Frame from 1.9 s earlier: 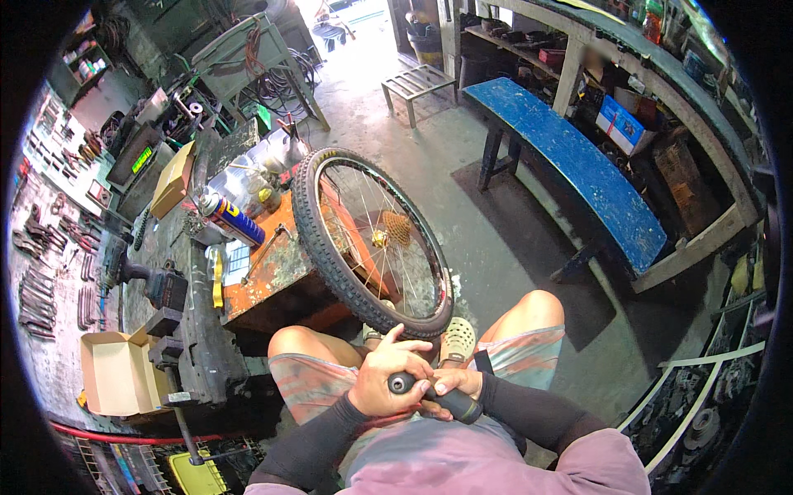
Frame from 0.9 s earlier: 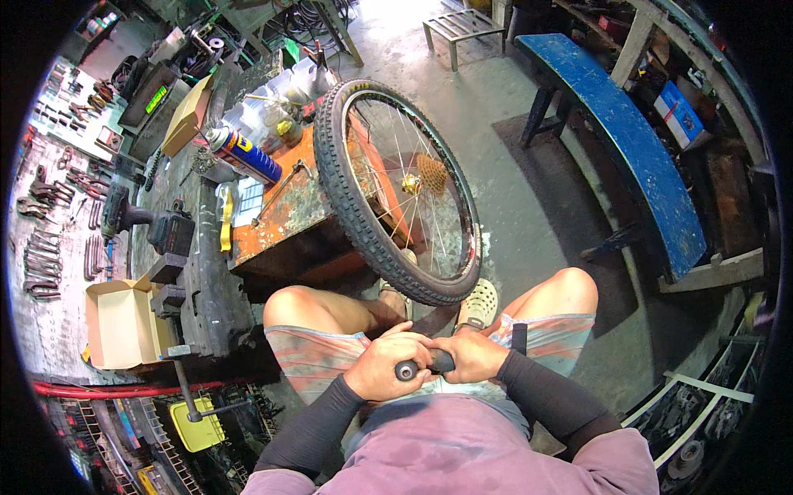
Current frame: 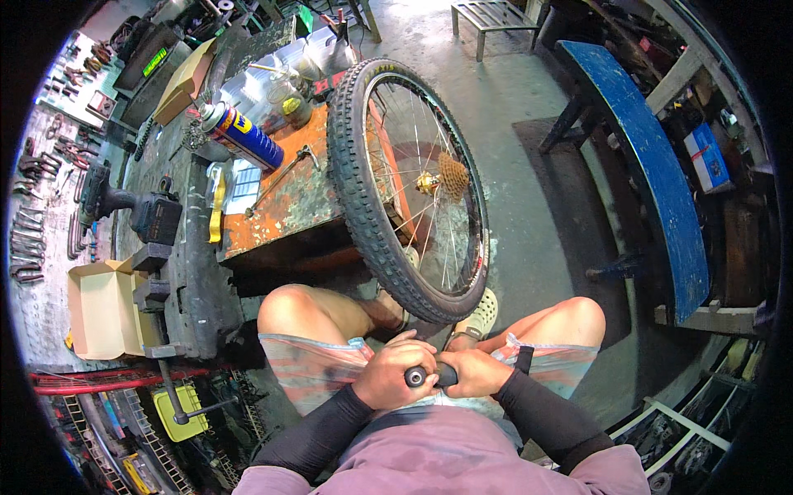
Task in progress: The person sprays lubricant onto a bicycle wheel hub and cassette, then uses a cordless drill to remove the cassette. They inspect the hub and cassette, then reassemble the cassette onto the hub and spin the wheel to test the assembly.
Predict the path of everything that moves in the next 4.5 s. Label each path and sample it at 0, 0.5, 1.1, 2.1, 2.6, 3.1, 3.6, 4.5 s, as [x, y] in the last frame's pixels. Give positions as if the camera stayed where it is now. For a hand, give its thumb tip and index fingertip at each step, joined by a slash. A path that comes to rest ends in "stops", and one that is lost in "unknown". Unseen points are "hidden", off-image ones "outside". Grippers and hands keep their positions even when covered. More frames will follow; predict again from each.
green and black cordless drill: [430, 375] [432, 374] [426, 370] [422, 386] [411, 369] [410, 368] [423, 375] [399, 420]
left hand: [435, 380]/[429, 372] [434, 377]/[427, 368] [428, 358]/[420, 354] [416, 402]/[432, 360] [410, 371]/[399, 339] [400, 372]/[390, 335] [406, 389]/[408, 356] [374, 429]/[395, 402]
right hand: [449, 389]/[440, 367] [448, 385]/[442, 366] [447, 388]/[438, 358] [446, 408]/[434, 369] [432, 393]/[431, 351] [431, 394]/[432, 351] [440, 389]/[437, 352] [432, 445]/[431, 407]

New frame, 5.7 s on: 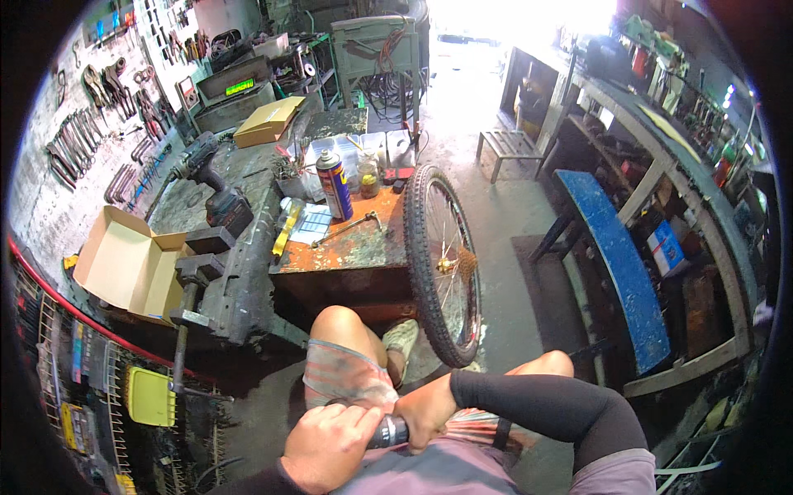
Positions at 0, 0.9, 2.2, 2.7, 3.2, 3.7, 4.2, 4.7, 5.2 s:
green and black cordless drill: [378, 432] [356, 382] [340, 384] [340, 383] [341, 383] [340, 382] [358, 389] [355, 385] [351, 386]
left hand: [365, 444]/[379, 415] [363, 404]/[358, 360] [347, 404]/[342, 361] [346, 404]/[341, 363] [352, 403]/[347, 362] [352, 402]/[346, 360] [362, 408]/[357, 367] stops
right hand: [411, 449]/[410, 442] [394, 375]/[396, 365] [372, 388]/[367, 364] [362, 388]/[364, 359] [380, 396]/[364, 361] [388, 378]/[380, 344] [390, 379]/[383, 365] [395, 381]/[382, 349] [378, 378]/[374, 367]

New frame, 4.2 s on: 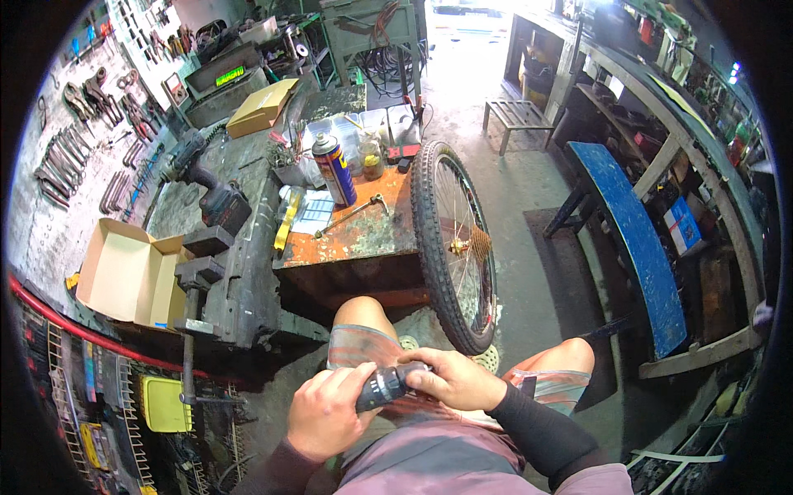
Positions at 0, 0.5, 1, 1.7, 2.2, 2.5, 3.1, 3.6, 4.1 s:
green and black cordless drill: [374, 390] [371, 386] [368, 387] [308, 410] [305, 402] [359, 402] [402, 404] [390, 380] [309, 392]
left hand: [379, 409]/[373, 368] [376, 405]/[372, 361] [374, 407]/[371, 366] [318, 419]/[314, 390] [311, 414]/[299, 385] [346, 416]/[363, 377] [388, 413]/[403, 381] [386, 404]/[381, 367] [324, 409]/[318, 372]
right hand: [408, 379]/[401, 363] [413, 381]/[399, 347] [395, 379]/[391, 365] [357, 434]/[327, 400] [331, 442]/[300, 394] [391, 427]/[378, 385] [426, 426]/[428, 415] [412, 388]/[422, 367] [354, 424]/[333, 386]

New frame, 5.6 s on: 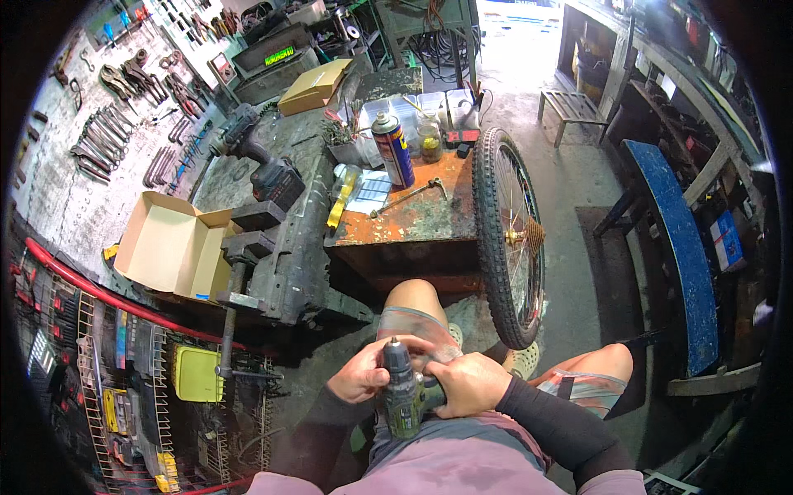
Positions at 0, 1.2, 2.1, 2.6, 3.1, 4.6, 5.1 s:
green and black cordless drill: [405, 396] [431, 377] hidden hidden [596, 348] hidden [494, 350]
left hand: [396, 380]/[420, 364] [396, 368]/[406, 348] [433, 363]/[445, 339] [427, 323]/[430, 308] [514, 341]/[518, 248] [490, 322]/[494, 308] [490, 335]/[493, 322]
right hand: [434, 410]/[430, 371] [451, 389]/[443, 369] [456, 383]/[466, 368] [438, 372]/[437, 340] [589, 345]/[641, 318] [505, 350]/[509, 336] [504, 355]/[505, 339]

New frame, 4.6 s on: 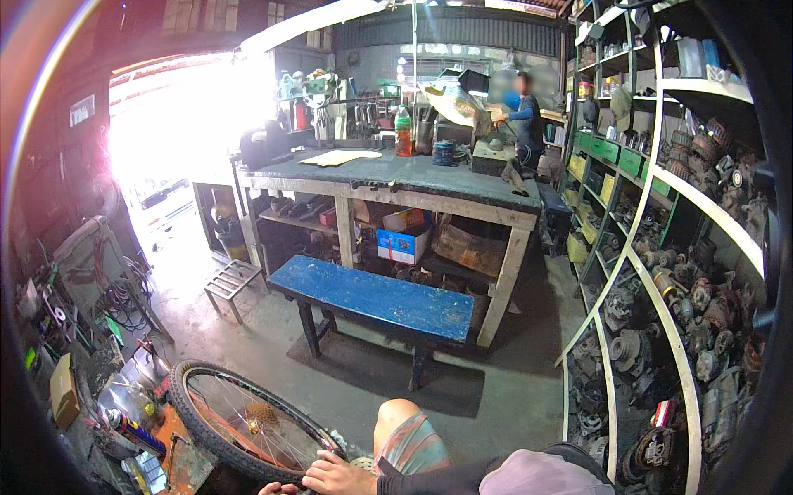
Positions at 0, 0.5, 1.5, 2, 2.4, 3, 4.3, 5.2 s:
left hand: [287, 492]/[281, 483] outside/[292, 490] outside unknown
right hand: [321, 494]/[310, 487] outside/[315, 489] outside unknown

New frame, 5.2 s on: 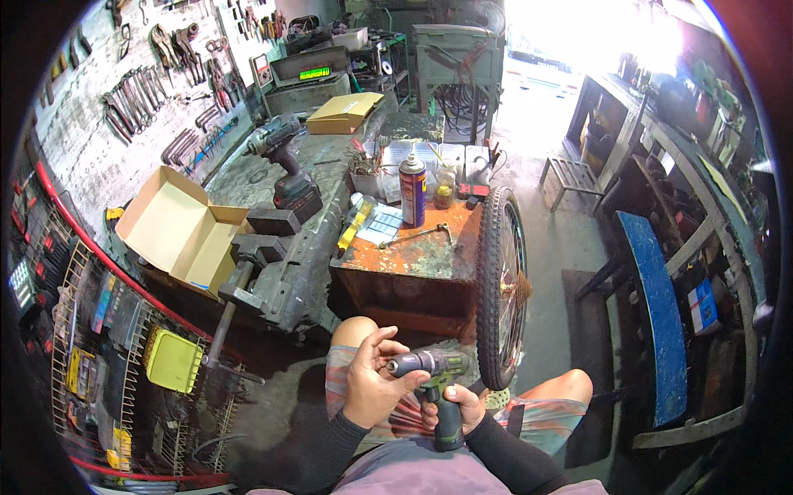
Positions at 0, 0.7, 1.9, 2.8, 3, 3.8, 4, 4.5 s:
green and black cordless drill: [436, 374] [448, 374] [414, 390] [383, 392] [380, 389] [357, 391] [367, 397] [372, 400]
left hand: [421, 380]/[394, 327] [421, 379]/[397, 334] [422, 404]/[417, 361] [375, 395]/[385, 369] [370, 387]/[386, 364] [357, 398]/[354, 372] [364, 400]/[366, 376] [363, 401]/[372, 379]
right hand: [452, 389]/[421, 392] [456, 394]/[427, 394] [417, 388]/[403, 397] [402, 405]/[395, 388] [394, 401]/[387, 374] [375, 417]/[377, 378] [380, 423]/[386, 387] [389, 424]/[392, 392]

